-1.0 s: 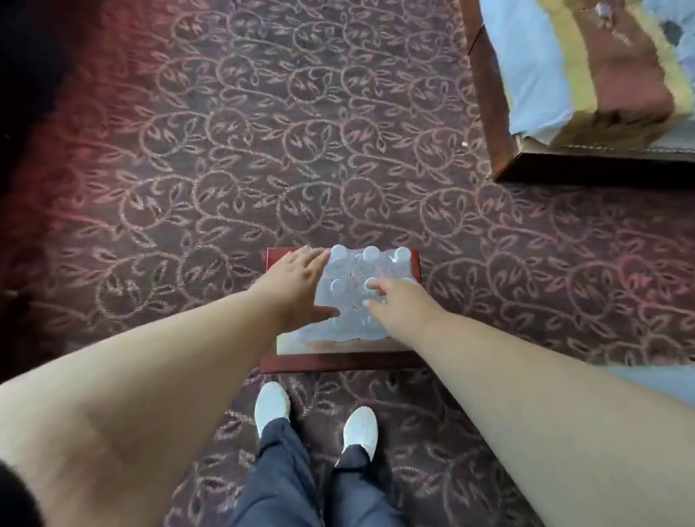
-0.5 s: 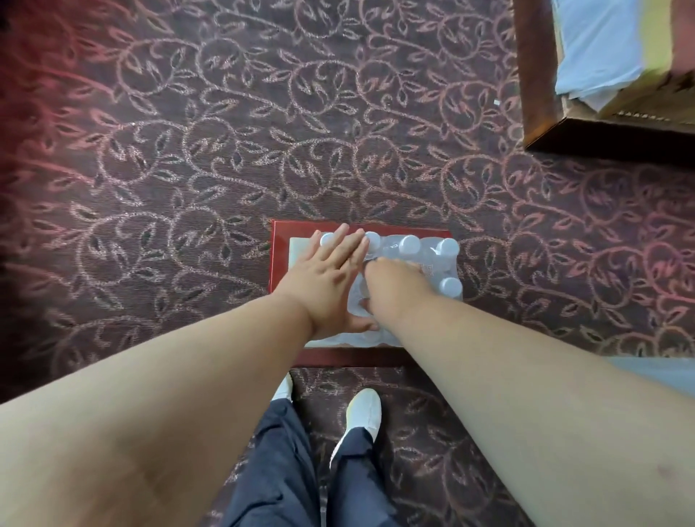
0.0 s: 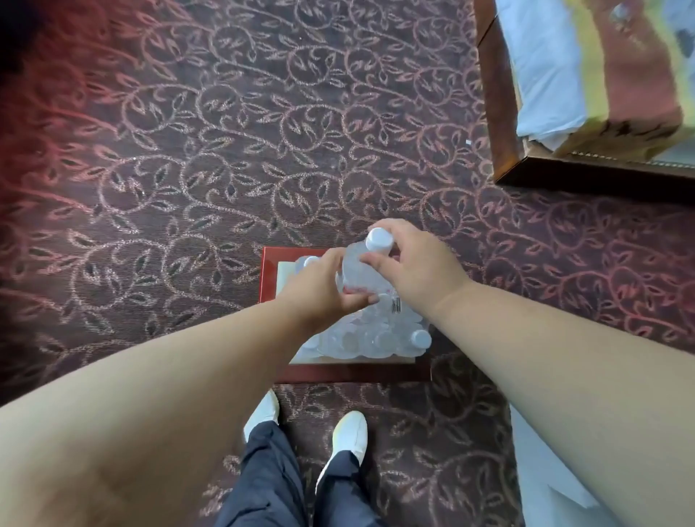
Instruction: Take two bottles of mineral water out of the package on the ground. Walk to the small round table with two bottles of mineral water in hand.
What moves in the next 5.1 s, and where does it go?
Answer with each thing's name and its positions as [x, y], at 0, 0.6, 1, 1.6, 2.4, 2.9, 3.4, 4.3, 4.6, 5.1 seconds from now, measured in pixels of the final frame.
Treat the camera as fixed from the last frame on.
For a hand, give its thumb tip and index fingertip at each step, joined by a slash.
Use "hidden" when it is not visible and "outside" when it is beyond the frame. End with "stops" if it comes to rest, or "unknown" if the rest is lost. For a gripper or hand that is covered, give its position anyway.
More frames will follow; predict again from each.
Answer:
clear water bottle with white cap and red label: [364, 267] [343, 299] [343, 290] [344, 287] [346, 289] [335, 291] hidden hidden hidden hidden
clear water bottle with white cap and red label: hidden hidden hidden [393, 279] [379, 306] [386, 293] hidden hidden hidden hidden
left hand: [380, 297]/[350, 255] [367, 280]/[341, 285] [364, 274]/[335, 280] [362, 279]/[333, 275] [366, 278]/[340, 277] [361, 237]/[348, 242] unknown
right hand: [361, 253]/[369, 230] [376, 260]/[376, 272] [385, 320]/[379, 305] [404, 266]/[421, 250] [379, 266]/[398, 278] [401, 236]/[386, 245] unknown

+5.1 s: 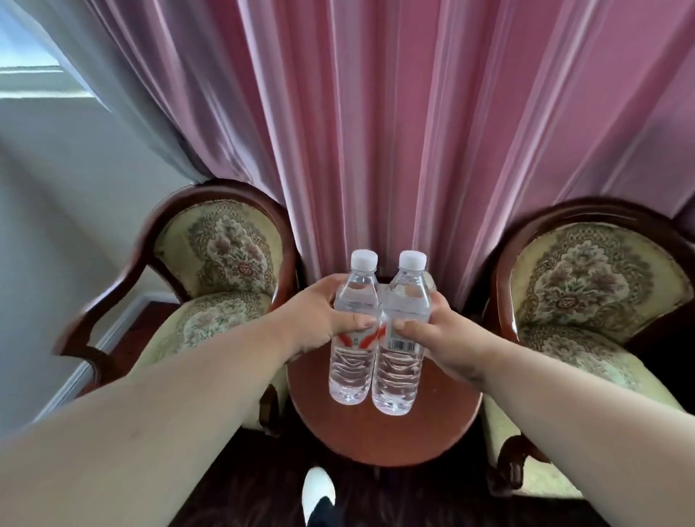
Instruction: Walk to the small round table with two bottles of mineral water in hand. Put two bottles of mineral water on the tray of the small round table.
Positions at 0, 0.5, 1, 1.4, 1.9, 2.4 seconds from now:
clear water bottle with white cap and red label: [355, 330] [344, 267] [346, 275] stops
clear water bottle with white cap and red label: [402, 335] [366, 269] stops
left hand: [370, 326]/[365, 290] [352, 272]/[350, 253] [351, 279]/[348, 263] [351, 278]/[345, 261] [349, 284]/[343, 265] [346, 282]/[340, 259]
right hand: [394, 327]/[395, 296] [356, 275]/[359, 267] [363, 279]/[361, 275] [362, 282]/[368, 261] [352, 283]/[371, 262] [360, 282]/[372, 261]

